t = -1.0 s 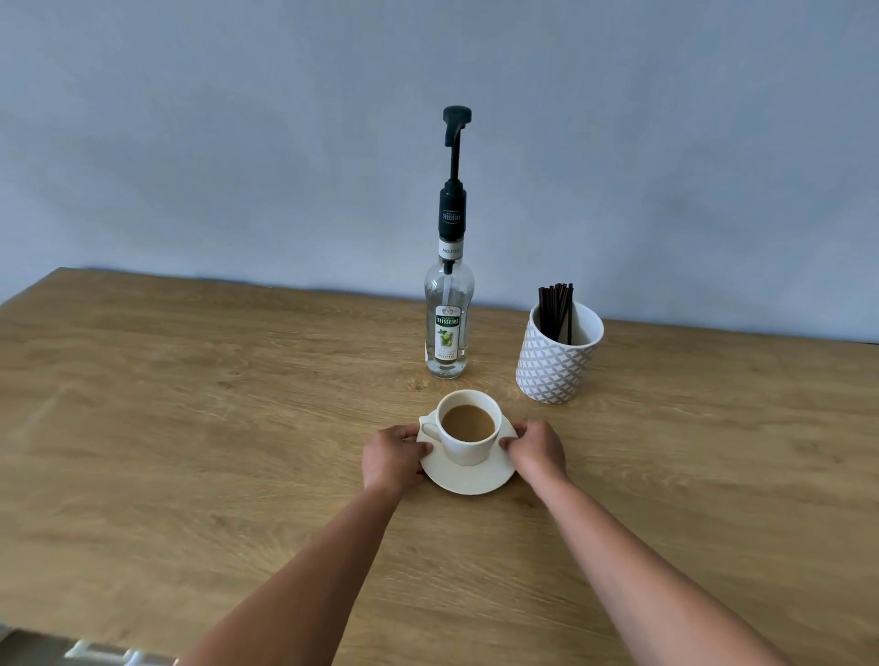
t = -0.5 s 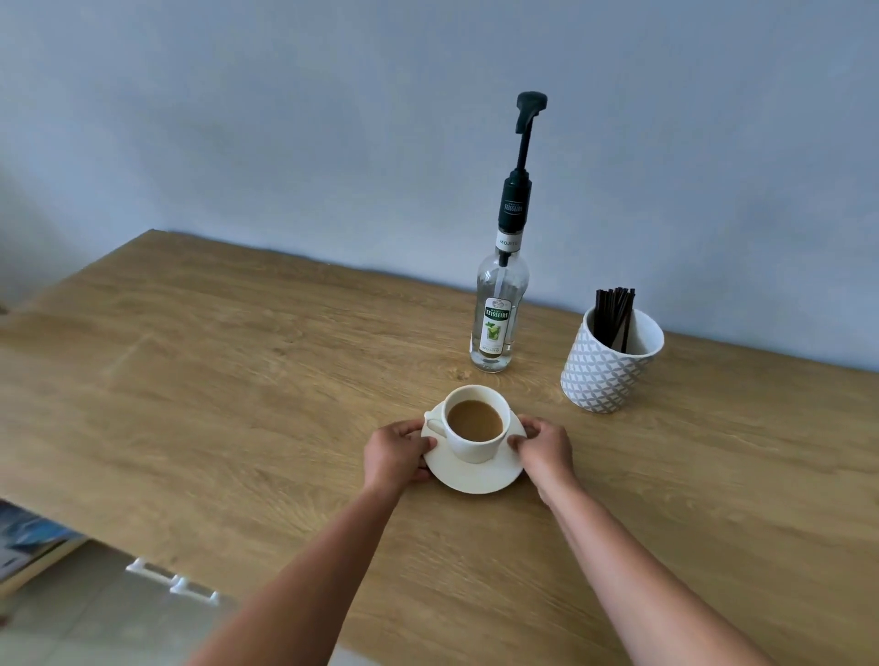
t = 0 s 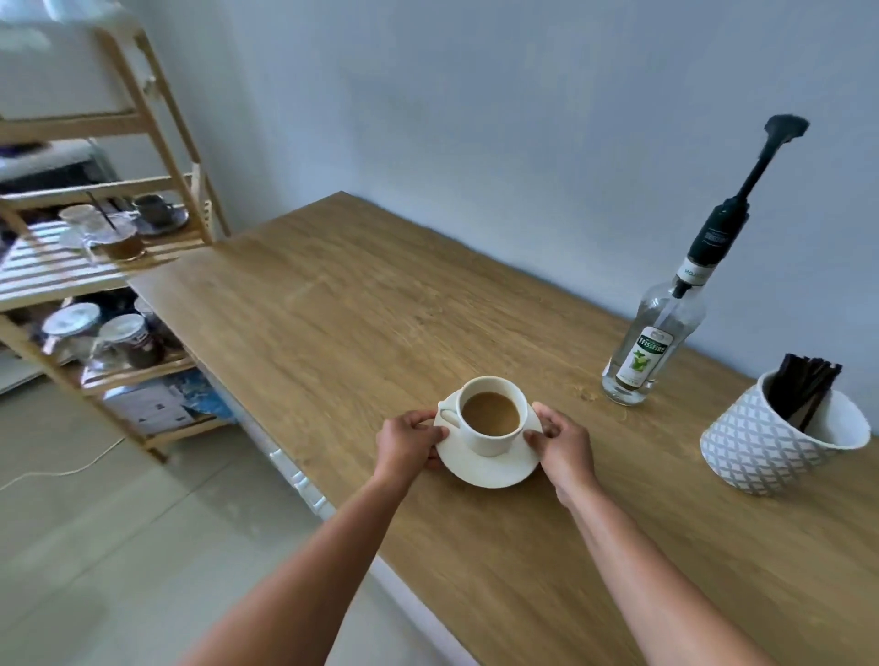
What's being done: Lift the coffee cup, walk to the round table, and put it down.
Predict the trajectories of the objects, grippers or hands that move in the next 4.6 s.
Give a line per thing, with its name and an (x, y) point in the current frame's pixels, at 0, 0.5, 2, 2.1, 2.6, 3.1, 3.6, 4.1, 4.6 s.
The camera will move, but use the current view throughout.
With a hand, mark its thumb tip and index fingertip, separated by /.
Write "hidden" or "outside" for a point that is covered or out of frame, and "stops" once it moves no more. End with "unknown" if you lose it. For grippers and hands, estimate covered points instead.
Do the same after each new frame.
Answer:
white coffee cup with saucer: (488, 430) (321, 439) outside outside hidden hidden hidden hidden hidden
left hand: (441, 435)/(440, 416) (268, 461)/(259, 442) outside outside unknown
right hand: (526, 433)/(522, 404) (366, 434)/(366, 403) outside outside outside unknown

